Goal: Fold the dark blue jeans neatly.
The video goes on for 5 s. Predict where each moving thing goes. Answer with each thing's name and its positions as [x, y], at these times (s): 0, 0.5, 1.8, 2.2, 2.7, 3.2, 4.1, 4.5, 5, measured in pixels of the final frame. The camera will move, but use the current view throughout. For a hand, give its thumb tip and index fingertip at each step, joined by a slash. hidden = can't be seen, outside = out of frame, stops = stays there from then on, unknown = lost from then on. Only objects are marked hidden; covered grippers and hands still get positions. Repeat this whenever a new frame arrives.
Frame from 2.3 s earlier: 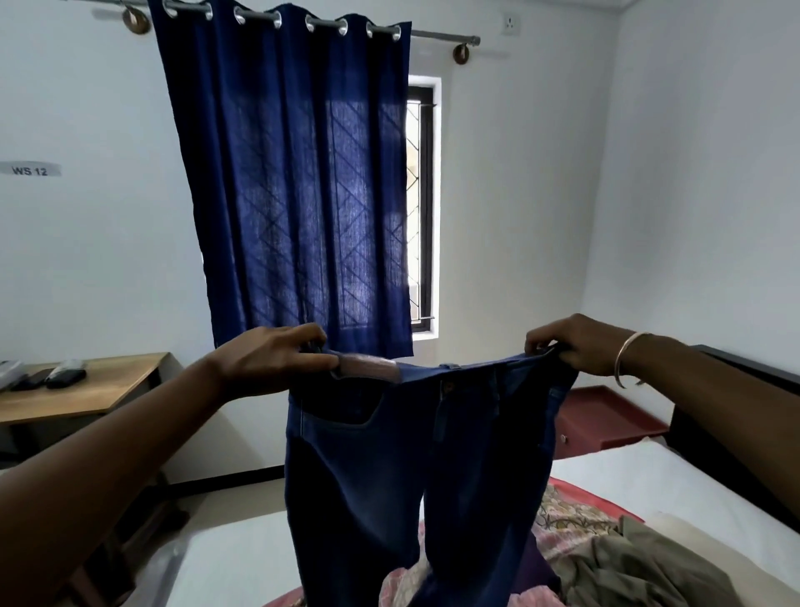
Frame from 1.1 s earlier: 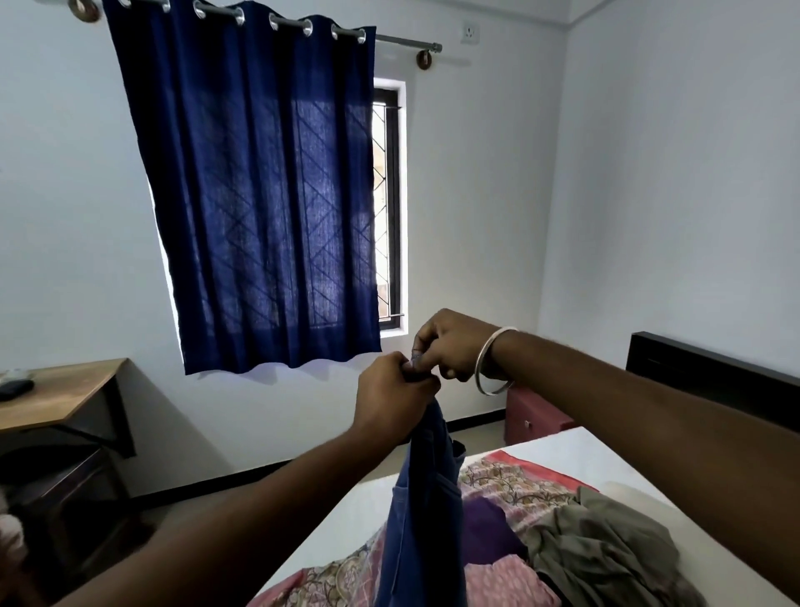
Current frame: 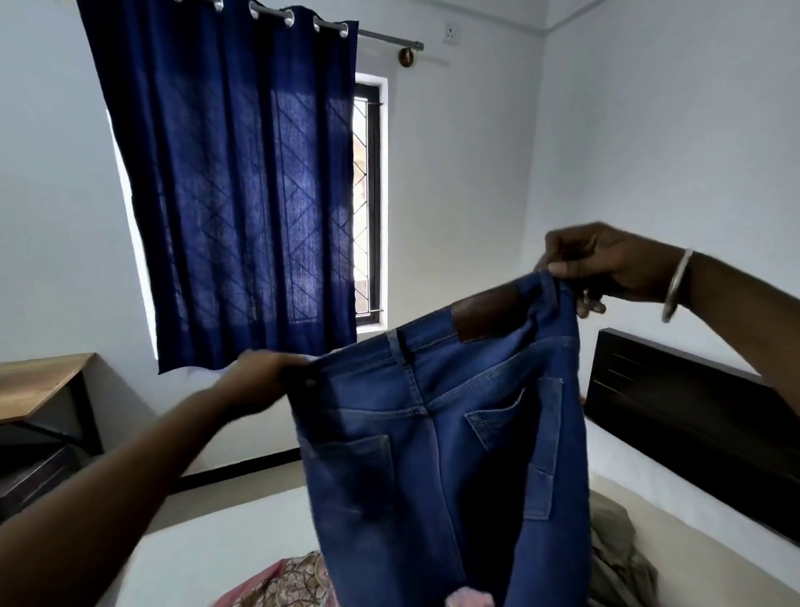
dark blue jeans: [450, 451] [406, 424] [426, 423] [433, 421] [440, 415] [428, 421] [400, 405] [432, 410] [369, 420]
left hand: [302, 382]/[316, 379] [303, 294]/[307, 291] [393, 341]/[433, 306] [400, 361]/[462, 335] [410, 343]/[440, 322] [370, 361]/[367, 361] [334, 297]/[354, 309] [359, 354]/[355, 341] [310, 322]/[315, 316]
right hand: [544, 272]/[563, 274] [571, 320]/[566, 327] [523, 323]/[503, 315] [490, 315]/[466, 306] [492, 311]/[487, 306] [460, 297]/[454, 291] [456, 292]/[457, 284] [448, 300]/[455, 291] [411, 309]/[406, 312]

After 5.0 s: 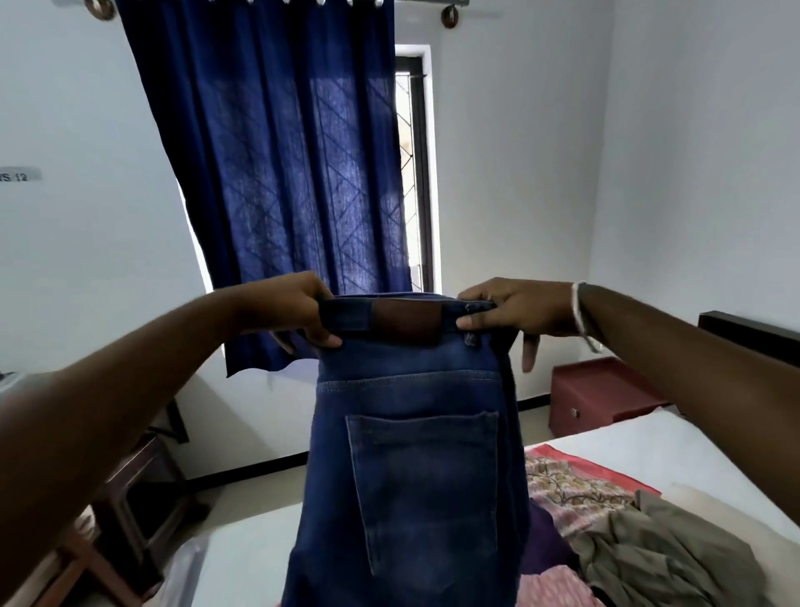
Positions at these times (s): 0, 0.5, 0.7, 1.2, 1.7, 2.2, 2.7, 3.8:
dark blue jeans: [412, 463] [360, 372] [342, 328] [353, 570] outside outside outside [400, 576]
left hand: [336, 346]/[340, 340] [282, 222]/[293, 213] [267, 225]/[286, 205] outside/[301, 605] outside outside outside [384, 488]/[379, 493]
right hand: [459, 326]/[454, 328] [385, 214]/[384, 211] [375, 210]/[372, 208] outside outside outside outside unknown

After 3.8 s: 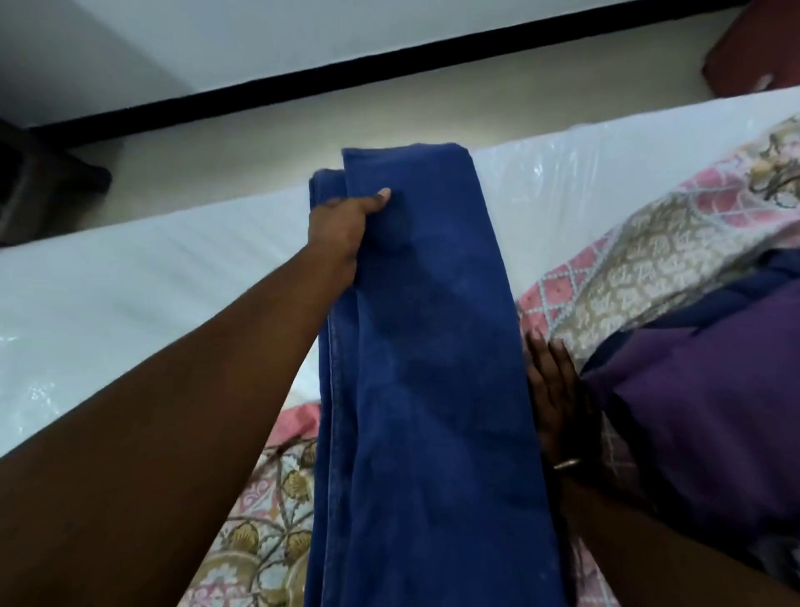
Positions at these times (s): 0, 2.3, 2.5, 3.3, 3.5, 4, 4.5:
dark blue jeans: [438, 413] [425, 433] [421, 414] [429, 453] [433, 524] outside outside
left hand: [398, 190]/[382, 201] [365, 325]/[321, 312] [363, 208]/[313, 219] [393, 191]/[352, 130] [396, 286]/[368, 200] outside outside

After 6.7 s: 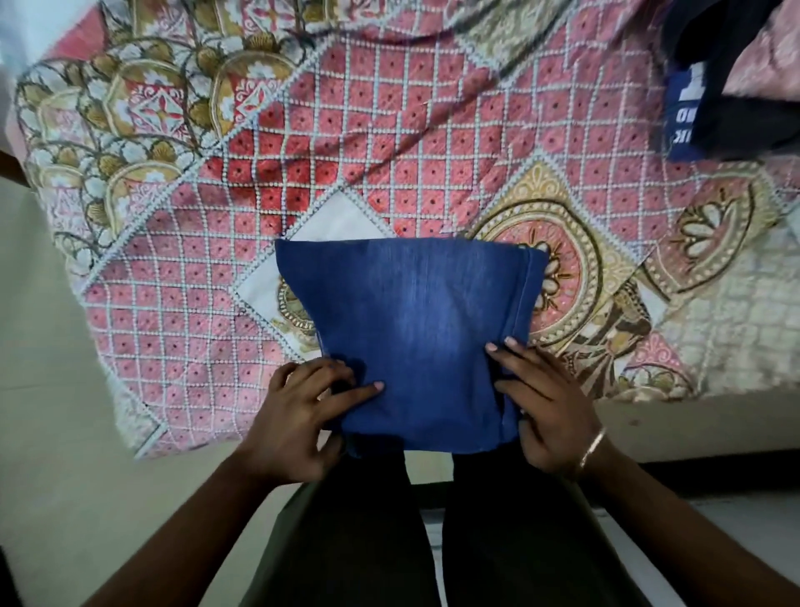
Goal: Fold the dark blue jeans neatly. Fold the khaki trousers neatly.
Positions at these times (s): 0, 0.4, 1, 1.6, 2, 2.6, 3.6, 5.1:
dark blue jeans: [419, 340] [416, 340] [544, 354] [776, 274] [724, 264] [724, 264] [724, 264] hidden
left hand: [342, 429]/[375, 380] [358, 318]/[341, 312] [578, 385]/[539, 335] outside/[749, 223] outside outside unknown
right hand: [517, 398]/[494, 381] [490, 317]/[502, 321] [669, 400]/[620, 340] outside outside outside unknown

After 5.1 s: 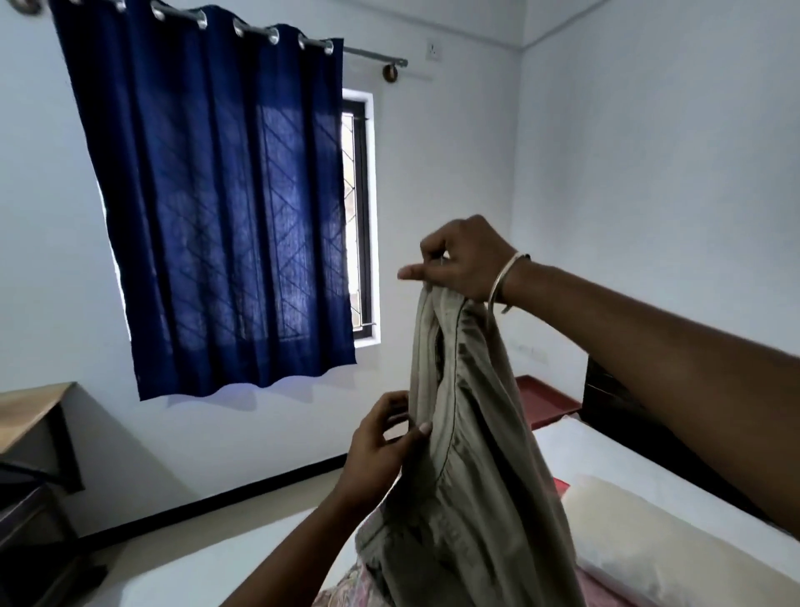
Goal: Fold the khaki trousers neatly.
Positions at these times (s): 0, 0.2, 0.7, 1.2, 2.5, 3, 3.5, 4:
khaki trousers: [475, 476] [501, 422] [469, 400] [402, 422] [294, 539] [325, 513] [372, 505] [407, 460]
left hand: [428, 424]/[421, 401] [423, 451]/[421, 427] [292, 308]/[291, 309] [393, 275]/[423, 272] [323, 309]/[352, 333] [290, 255]/[319, 255] [201, 325]/[211, 331] [246, 318]/[259, 321]
right hand: [398, 273]/[443, 274] [431, 171]/[457, 194] [531, 195]/[575, 204] [414, 324]/[442, 293] [362, 410]/[361, 392] [383, 490]/[384, 441] [504, 367]/[511, 372] [537, 311]/[547, 308]

